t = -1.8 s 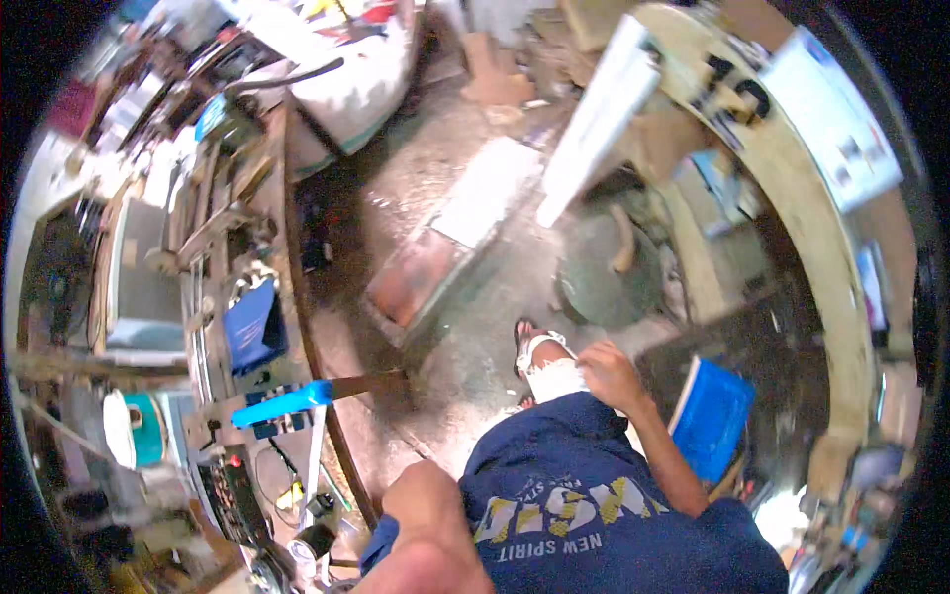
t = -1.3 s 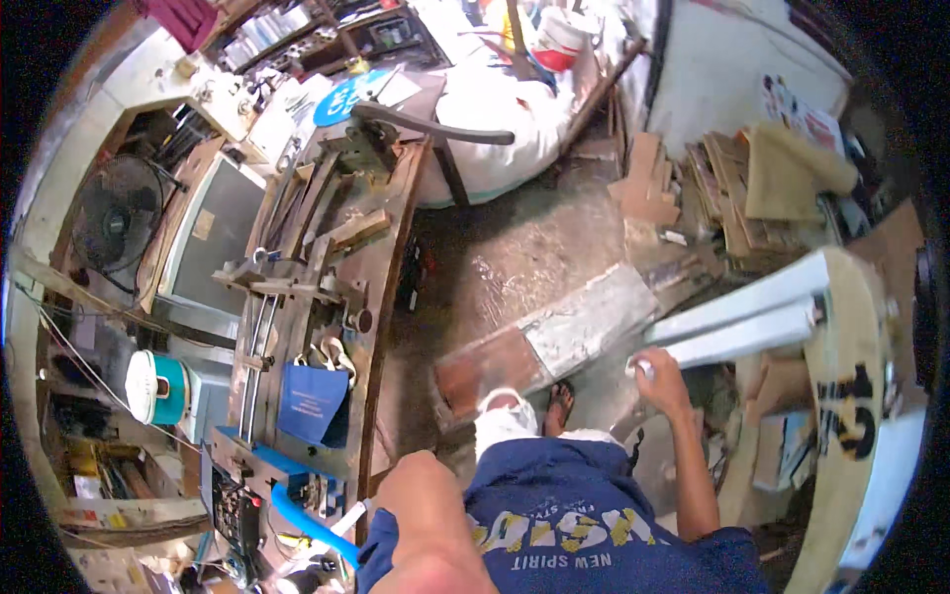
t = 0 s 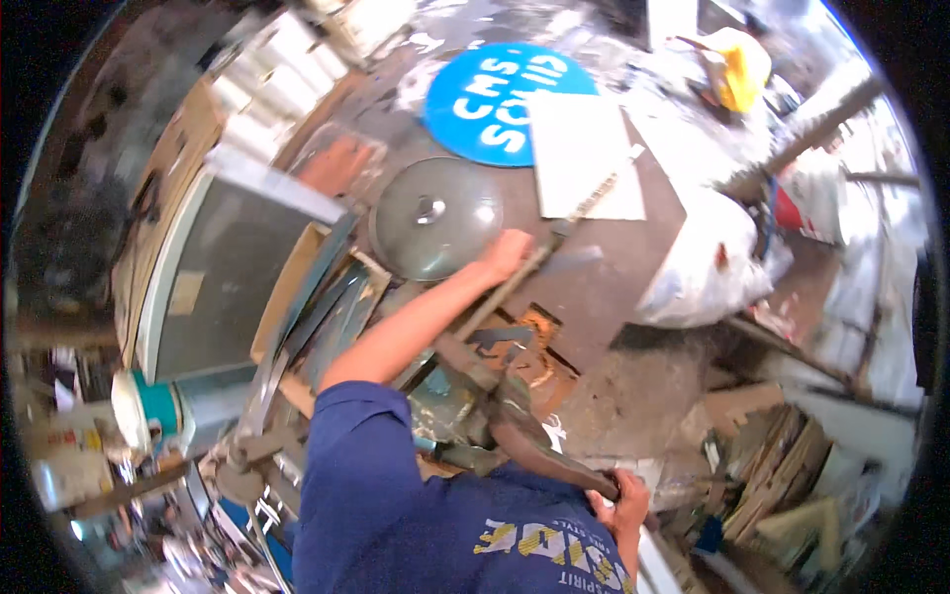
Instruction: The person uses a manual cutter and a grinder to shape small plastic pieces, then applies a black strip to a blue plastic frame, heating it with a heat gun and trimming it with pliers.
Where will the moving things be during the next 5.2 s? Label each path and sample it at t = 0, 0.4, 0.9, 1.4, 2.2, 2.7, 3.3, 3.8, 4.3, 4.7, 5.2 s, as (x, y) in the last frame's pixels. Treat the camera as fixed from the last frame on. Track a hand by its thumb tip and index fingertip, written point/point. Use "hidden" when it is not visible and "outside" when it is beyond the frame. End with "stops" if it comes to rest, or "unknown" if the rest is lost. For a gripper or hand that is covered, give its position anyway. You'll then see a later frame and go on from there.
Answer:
long curved metal cutter lever: (546, 460) (568, 445) (578, 443) (587, 431) (581, 458) (566, 482) (546, 476) (542, 477) (552, 466) (579, 445) (559, 464)
short dark blue-grey strip: hidden hidden hidden hidden hidden (504, 335) (504, 335) (501, 336) (415, 248) (393, 359) (406, 346)
long blue-grey strip: (572, 255) (568, 264) (508, 177) (332, 374) (385, 378) (322, 311) (427, 257) stops
left hand: (529, 249)/(523, 248) (541, 250)/(537, 252) (519, 180)/(512, 172) (325, 366)/(320, 374) (368, 396)/(371, 378) (317, 352)/(315, 335) (484, 323)/(478, 296) (475, 332)/(482, 318) (403, 254)/(406, 239) (385, 371)/(385, 351) (393, 364)/(401, 347)
right hand: (583, 492)/(607, 474) (597, 486)/(615, 472) (606, 481)/(621, 469) (611, 482)/(617, 471) (620, 527)/(649, 538) (606, 536)/(642, 527) (584, 495)/(608, 492) (571, 495)/(602, 493) (581, 492)/(608, 488) (607, 491)/(625, 484) (617, 545)/(678, 550)

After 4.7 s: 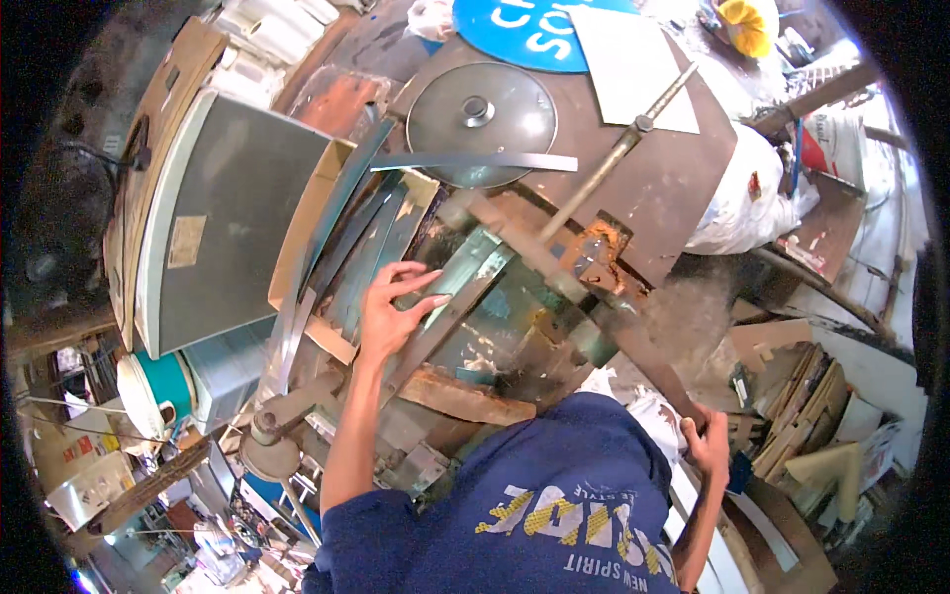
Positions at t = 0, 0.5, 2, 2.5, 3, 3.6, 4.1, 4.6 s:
long curved metal cutter lever: (655, 367) (681, 379) (717, 434) hidden hidden hidden hidden hidden
short dark blue-grey strip: (454, 273) (468, 258) (731, 428) outside outside outside outside outside
left hand: (440, 291)/(438, 268) (449, 283)/(458, 261) (687, 427)/(695, 394) outside outside outside outside outside
right hand: (683, 417)/(696, 410) (741, 468)/(785, 470) (726, 431)/(749, 411) outside outside outside outside outside

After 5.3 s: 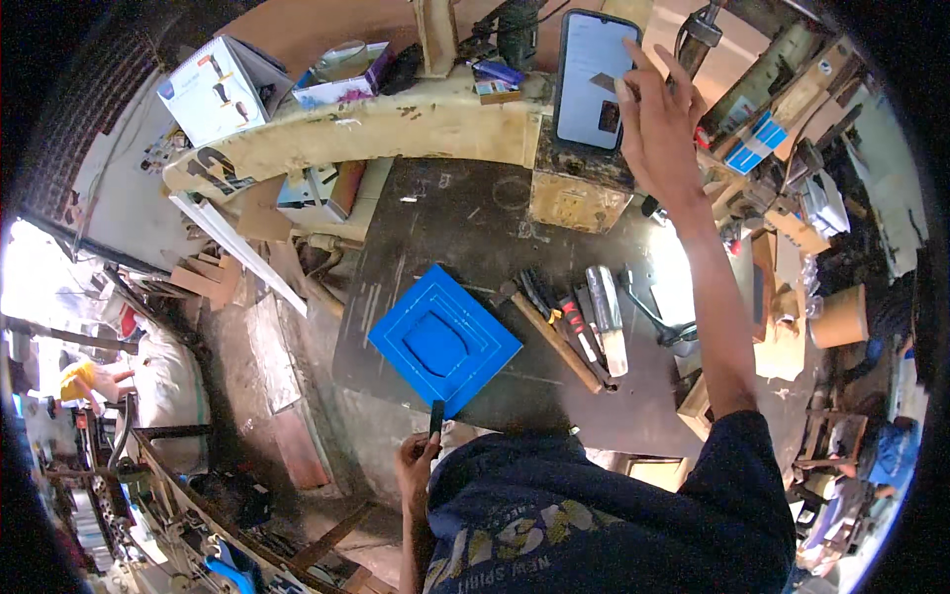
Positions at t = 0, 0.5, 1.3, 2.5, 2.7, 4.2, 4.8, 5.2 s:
short dark blue-grey strip: (436, 417) (437, 411) (450, 371) (459, 377) stops
small metal marking blade: hidden hidden (523, 373) (478, 364) (479, 364) (478, 364) (480, 364) (463, 376)
left hand: (435, 432)/(436, 435) (430, 423)/(431, 425) (439, 381)/(433, 375) (441, 388)/(419, 395) stops
right hand: (625, 86)/(630, 69) (632, 115)/(639, 95) (518, 381)/(524, 375) (480, 379)/(478, 367) (481, 377)/(479, 367) (479, 378)/(479, 369) (479, 377)/(478, 368) (464, 381)/(464, 369)

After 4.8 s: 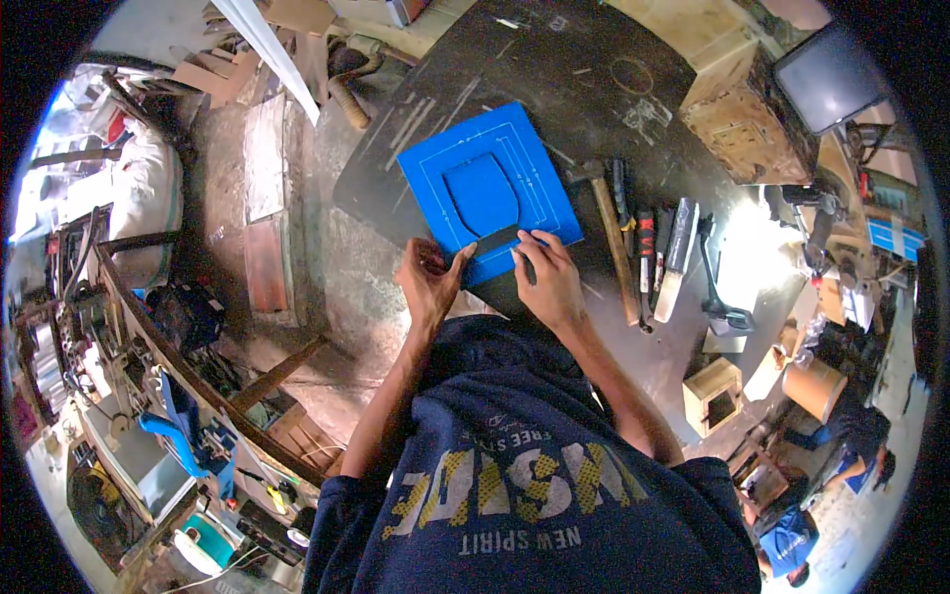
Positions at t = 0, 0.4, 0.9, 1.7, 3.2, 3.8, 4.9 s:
short dark blue-grey strip: (496, 239) (494, 239) (494, 237) (494, 237) (446, 288) (188, 230) (77, 302)
small metal marking blade: (522, 236) (496, 242) (491, 242) (492, 239) hidden hidden hidden
left hand: (470, 244)/(437, 250) (472, 243)/(440, 250) (474, 243)/(443, 249) (474, 243)/(447, 247) (439, 301)/(430, 233) (194, 266)/(198, 252) (81, 311)/(81, 312)
right hand: (516, 252)/(519, 240) (496, 248)/(500, 234) (493, 244)/(496, 238) (491, 244)/(494, 233) (462, 307)/(455, 286) (173, 201)/(186, 193) (88, 205)/(91, 203)

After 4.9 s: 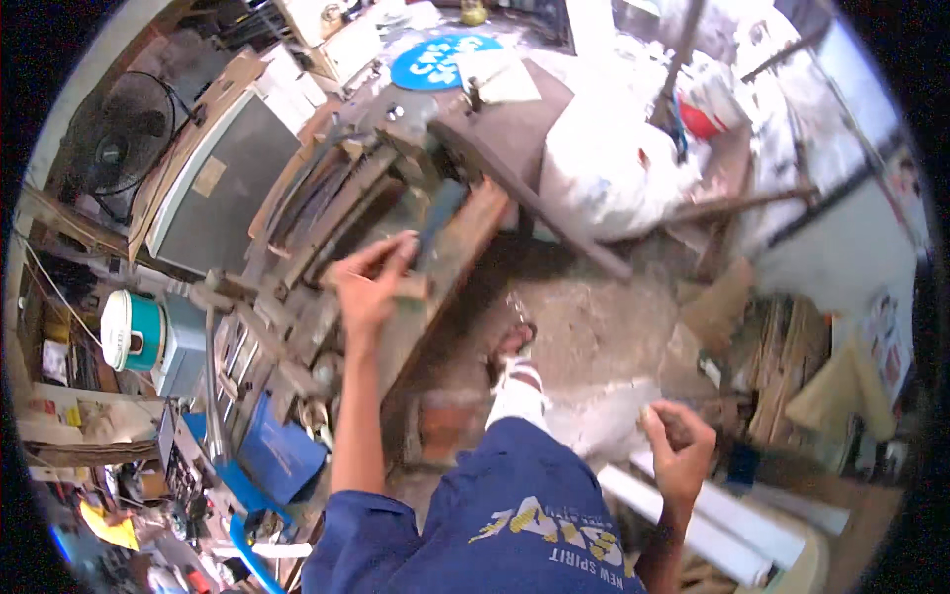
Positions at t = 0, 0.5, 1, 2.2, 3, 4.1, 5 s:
long curved metal cutter lever: (537, 203) (529, 202) (463, 123) (521, 188) (502, 141) hidden hidden
short dark blue-grey strip: (436, 217) (375, 186) (386, 175) (389, 178) (522, 188) outside outside
left hand: (411, 246)/(411, 235) (356, 208)/(358, 195) (381, 186)/(387, 172) (383, 188)/(389, 179) (489, 167)/(507, 172) outside outside
right hand: (650, 407)/(650, 401) (575, 238)/(590, 264) (515, 100)/(570, 104) (598, 183)/(621, 200) (548, 195)/(575, 162) outside outside

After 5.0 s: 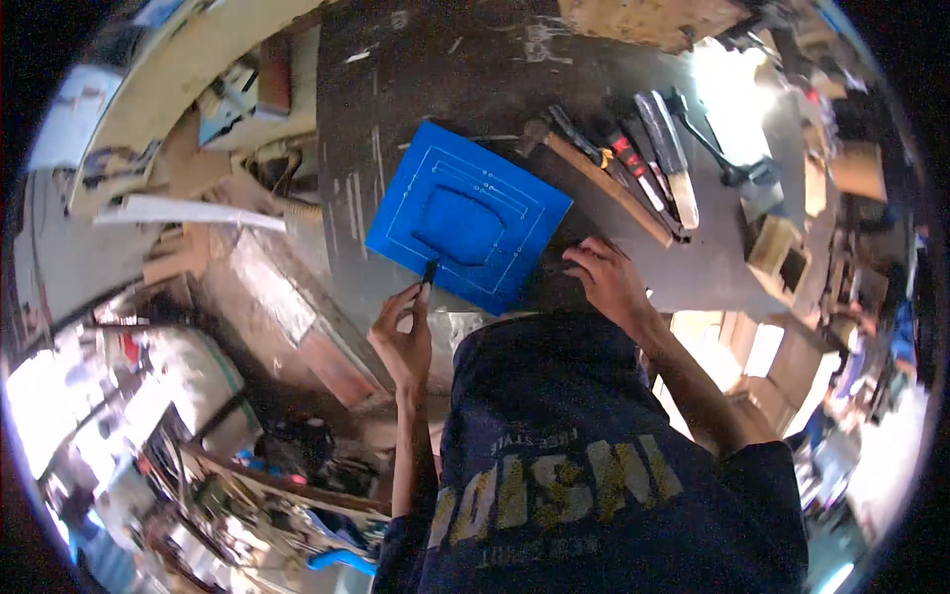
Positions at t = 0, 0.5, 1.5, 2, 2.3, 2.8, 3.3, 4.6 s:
short dark blue-grey strip: (429, 275) (485, 257) (488, 253) (485, 245) (483, 240) (455, 394) hidden (224, 465)
small metal marking blade: (568, 267) (572, 268) (519, 255) (526, 244) (530, 236) hidden hidden hidden
left hand: (424, 288)/(420, 282) (481, 264)/(484, 249) (482, 266)/(486, 250) (477, 266)/(482, 253) (469, 264)/(470, 255) (458, 386)/(452, 387) (493, 407)/(487, 409) (234, 477)/(230, 468)
right hand: (575, 265)/(569, 248) (568, 268)/(566, 259) (511, 244)/(512, 237) (503, 241)/(504, 239) (522, 223)/(525, 215) unknown

